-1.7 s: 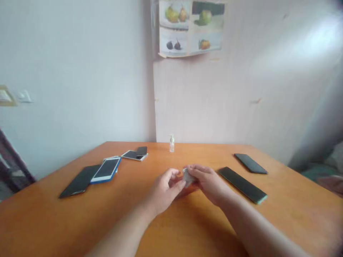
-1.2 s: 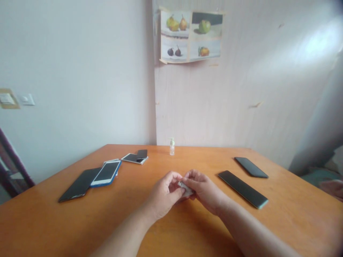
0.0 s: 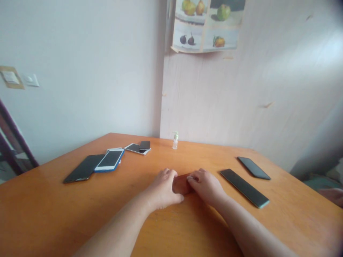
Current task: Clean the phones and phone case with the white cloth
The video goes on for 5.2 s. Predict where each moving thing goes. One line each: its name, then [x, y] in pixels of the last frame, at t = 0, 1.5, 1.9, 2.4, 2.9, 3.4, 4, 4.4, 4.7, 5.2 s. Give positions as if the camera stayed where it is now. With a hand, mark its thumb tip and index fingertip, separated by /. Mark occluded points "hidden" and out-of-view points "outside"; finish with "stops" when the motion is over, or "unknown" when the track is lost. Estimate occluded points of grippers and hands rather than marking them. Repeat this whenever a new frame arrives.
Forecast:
white cloth: [194, 178] [205, 173] [201, 174] [200, 177] [198, 182] [196, 186] [194, 184] [191, 182] [189, 182] [207, 175]
translucent brown phone case: [183, 184] [189, 185] [188, 184] [183, 182] [181, 184] [185, 186] [183, 186] [181, 188] [180, 188] [191, 185]
left hand: [181, 199]/[178, 183] [185, 200]/[182, 181] [185, 200]/[182, 180] [185, 201]/[181, 182] [185, 201]/[181, 182] [186, 202]/[182, 182] [186, 202]/[182, 182] [187, 203]/[183, 182] [186, 202]/[183, 183] [185, 201]/[183, 180]
right hand: [191, 179]/[191, 183] [202, 174]/[205, 178] [203, 175]/[202, 175] unknown

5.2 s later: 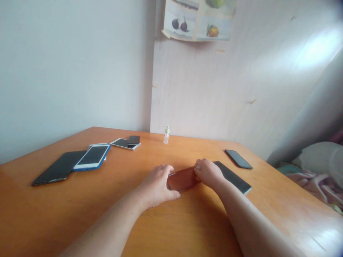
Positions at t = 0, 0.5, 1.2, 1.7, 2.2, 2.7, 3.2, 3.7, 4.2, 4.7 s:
white cloth: [198, 168] [197, 172] [192, 171] hidden hidden hidden hidden [189, 176] [197, 164] [189, 171]
translucent brown phone case: [183, 179] [183, 179] [181, 180] [176, 180] [187, 176] [183, 179] [179, 180] [179, 180] [181, 177] [175, 171]
left hand: [177, 195]/[175, 174] [177, 194]/[175, 174] [176, 193]/[175, 174] [176, 193]/[175, 175] [177, 194]/[177, 173] [177, 196]/[174, 169] [176, 195]/[173, 169] [176, 194]/[173, 168] [175, 189]/[171, 167] [175, 186]/[167, 172]
right hand: [199, 169]/[197, 170] [199, 175]/[195, 176] [194, 172]/[190, 172] [182, 174]/[179, 176] [177, 178]/[172, 179] [183, 187]/[175, 190] [188, 180]/[181, 182] [192, 180]/[187, 180] [197, 167]/[194, 170] [189, 166]/[189, 171]

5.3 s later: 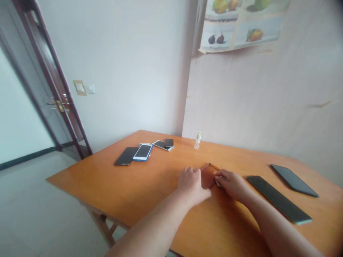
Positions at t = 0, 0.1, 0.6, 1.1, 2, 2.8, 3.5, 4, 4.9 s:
white cloth: [218, 181] [222, 179] [219, 179] [221, 176] [225, 174] [230, 185] [230, 199] [231, 196] [231, 196]
translucent brown phone case: [208, 176] [211, 178] [204, 177] [200, 176] [199, 174] [200, 174] [196, 181] [206, 189] [206, 190]
left hand: [209, 192]/[200, 179] [212, 195]/[202, 180] [206, 196]/[196, 178] [199, 197]/[192, 179] [201, 196]/[190, 176] [201, 195]/[188, 174] [200, 195]/[186, 177] [212, 206]/[199, 189] [194, 161]/[190, 165]
right hand: [217, 178]/[216, 180] [220, 176]/[220, 180] [215, 171]/[215, 173] [219, 163]/[213, 168] [225, 158]/[216, 161] [221, 163]/[216, 167] [215, 177]/[219, 182] [236, 161]/[234, 163] [252, 165]/[261, 159]

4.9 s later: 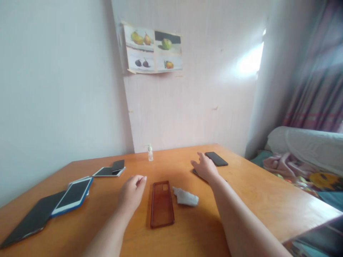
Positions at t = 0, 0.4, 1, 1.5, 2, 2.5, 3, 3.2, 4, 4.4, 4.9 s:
translucent brown phone case: [162, 204] [162, 204] [162, 204] [162, 204] [162, 204] [162, 205] [164, 210] [164, 211] [161, 215] [163, 214] [165, 211]
green-backed smartphone: [206, 178] [206, 178] [208, 174] [209, 170] [199, 181] [194, 188] [186, 196] [172, 194] [164, 199] stops
left hand: [146, 179]/[145, 184] [149, 179]/[147, 186] [151, 178]/[149, 186] [152, 179]/[151, 185] [155, 185]/[155, 174] [155, 188]/[158, 177] [151, 186]/[156, 183] [151, 185]/[155, 183] [150, 181]/[154, 181] [151, 185]/[154, 182] [156, 189]/[157, 184]
right hand: [193, 161]/[198, 154] [200, 171]/[205, 160] [210, 183]/[212, 171] [211, 167]/[207, 172] [203, 175]/[193, 179] [197, 181]/[186, 187] [185, 194]/[182, 191] [175, 203]/[178, 190] [162, 211]/[166, 196] [163, 211]/[166, 193] [166, 213]/[167, 193]

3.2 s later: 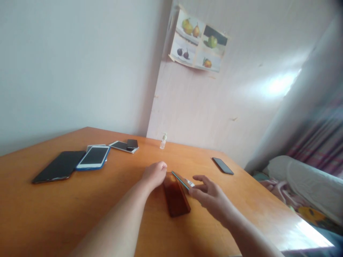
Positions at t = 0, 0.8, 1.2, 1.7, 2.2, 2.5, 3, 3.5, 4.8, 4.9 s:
green-backed smartphone: [183, 183] [174, 185] [175, 185] [176, 185] [182, 192] stops
left hand: [164, 169]/[166, 169] [164, 165]/[166, 167] [163, 169]/[165, 168] [167, 174]/[167, 170] [167, 176]/[168, 176] [167, 175]/[168, 176] [170, 178]/[169, 176] [176, 186]/[170, 176] [180, 203]/[174, 172] [180, 203]/[174, 172]
right hand: [192, 190]/[192, 180] [177, 194]/[179, 183] [177, 195]/[180, 180] [178, 197]/[180, 181] [197, 194]/[194, 192] [197, 204]/[194, 202] [195, 204]/[196, 204] [196, 205]/[199, 206] stops

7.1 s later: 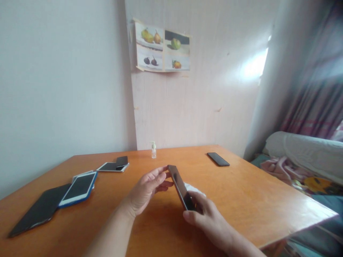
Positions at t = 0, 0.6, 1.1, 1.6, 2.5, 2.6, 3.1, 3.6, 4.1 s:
translucent brown phone case: [179, 190] [198, 184] [200, 177] [208, 167] [216, 157] [216, 157] [216, 157] [216, 157] [215, 155]
green-backed smartphone: [181, 189] [198, 184] [200, 177] [208, 166] [216, 155] stops
left hand: [166, 174]/[172, 169] [177, 185]/[178, 177] [167, 185]/[166, 180] [165, 184]/[166, 180] stops
right hand: [185, 212]/[184, 197] [218, 184]/[192, 194] [209, 188]/[197, 189] unknown

